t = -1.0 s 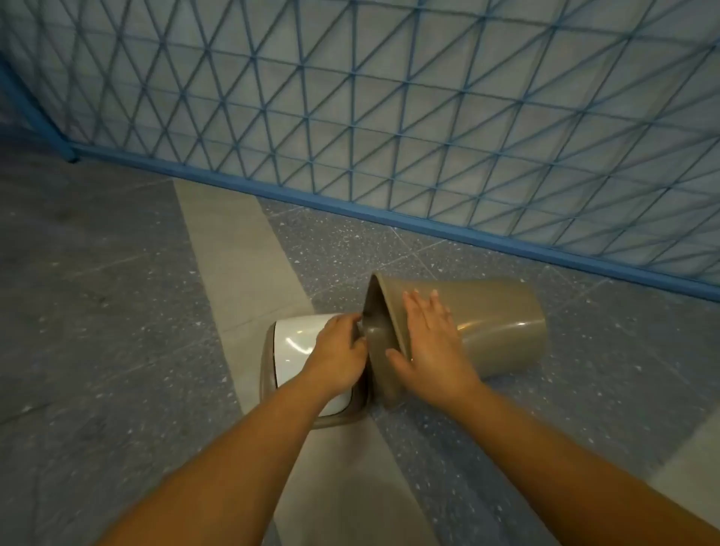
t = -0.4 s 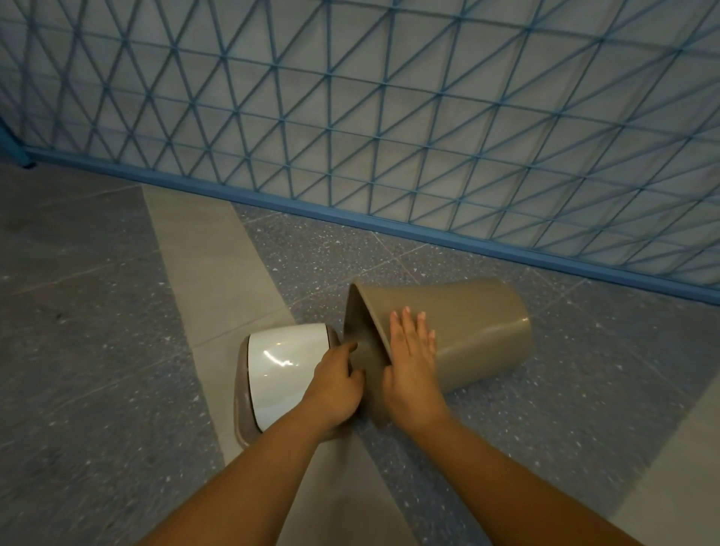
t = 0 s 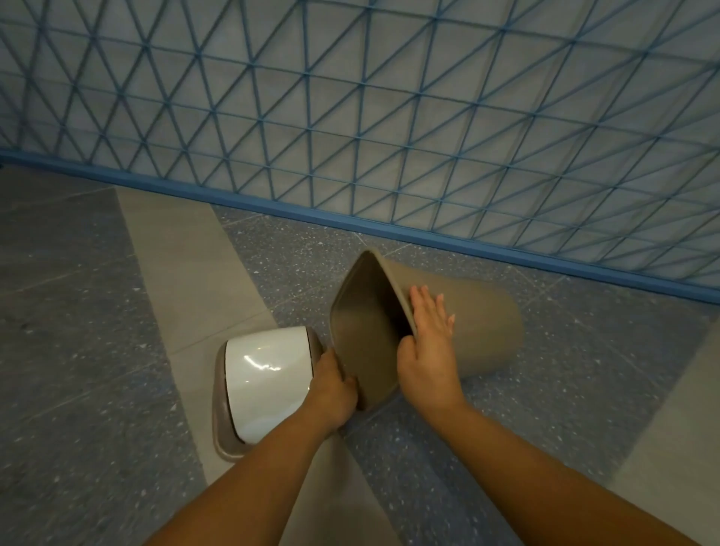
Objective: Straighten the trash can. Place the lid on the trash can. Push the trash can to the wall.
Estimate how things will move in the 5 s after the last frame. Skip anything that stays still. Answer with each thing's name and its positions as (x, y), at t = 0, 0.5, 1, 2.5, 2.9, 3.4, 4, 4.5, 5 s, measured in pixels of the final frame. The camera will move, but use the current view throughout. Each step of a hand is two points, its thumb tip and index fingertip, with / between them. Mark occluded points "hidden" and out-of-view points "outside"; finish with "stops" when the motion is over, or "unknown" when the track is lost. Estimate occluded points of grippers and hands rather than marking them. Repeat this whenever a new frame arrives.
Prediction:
brown plastic trash can: (422, 326) (406, 296) (446, 314) (445, 370) stops
brown and white swing lid: (268, 387) (268, 387) (268, 387) (275, 389) (271, 390) (221, 277) (472, 231) (475, 273) (467, 273)
left hand: (356, 368)/(356, 345) (335, 307)/(348, 291) (385, 290)/(387, 257) (243, 362)/(238, 350) (238, 381)/(228, 379) (156, 261)/(168, 253) (401, 213)/(393, 186) (400, 253)/(414, 215) (376, 275)/(380, 269)
right hand: (413, 336)/(417, 282) (472, 301)/(480, 254) (512, 332)/(517, 295) (316, 407)/(326, 361) (298, 406)/(319, 362) (254, 322)/(290, 256) (525, 256)/(559, 212) (522, 299)/(550, 256) (550, 293)/(547, 273)

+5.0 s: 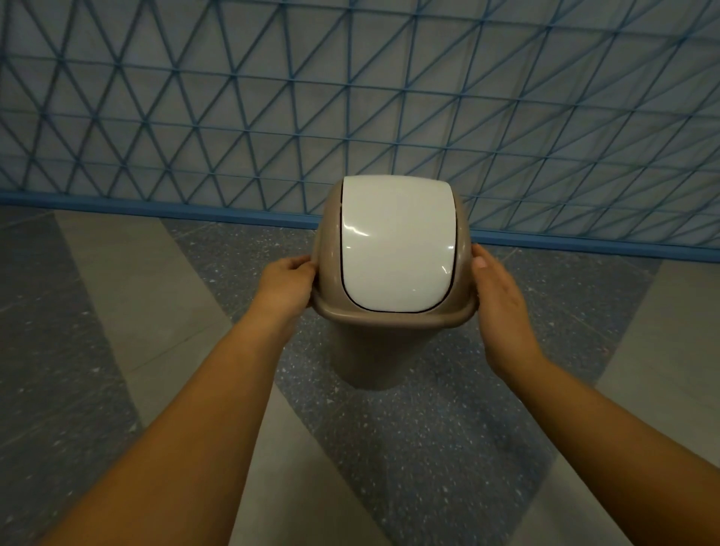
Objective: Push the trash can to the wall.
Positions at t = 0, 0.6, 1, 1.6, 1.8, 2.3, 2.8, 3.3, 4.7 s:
brown plastic trash can: (380, 347) (380, 347) (380, 347) (380, 347) (380, 347) (385, 348) (434, 297) (449, 250) (446, 243)
brown and white swing lid: (396, 250) (395, 252) (396, 253) (397, 254) (396, 256) (400, 253) (457, 212) (469, 170) (466, 163)
left hand: (314, 264)/(320, 258) (317, 269)/(324, 275) (321, 250)/(332, 258) (329, 235)/(327, 242) (322, 237)/(329, 254) (317, 303)/(323, 298) (384, 255)/(385, 251) (404, 206)/(405, 207) (401, 196)/(400, 199)
right hand: (475, 260)/(474, 242) (460, 284)/(452, 286) (465, 265)/(453, 271) (457, 254)/(462, 255) (458, 253)/(445, 265) (470, 320)/(457, 317) (519, 269)/(511, 266) (516, 215)/(511, 217) (506, 211)/(502, 214)

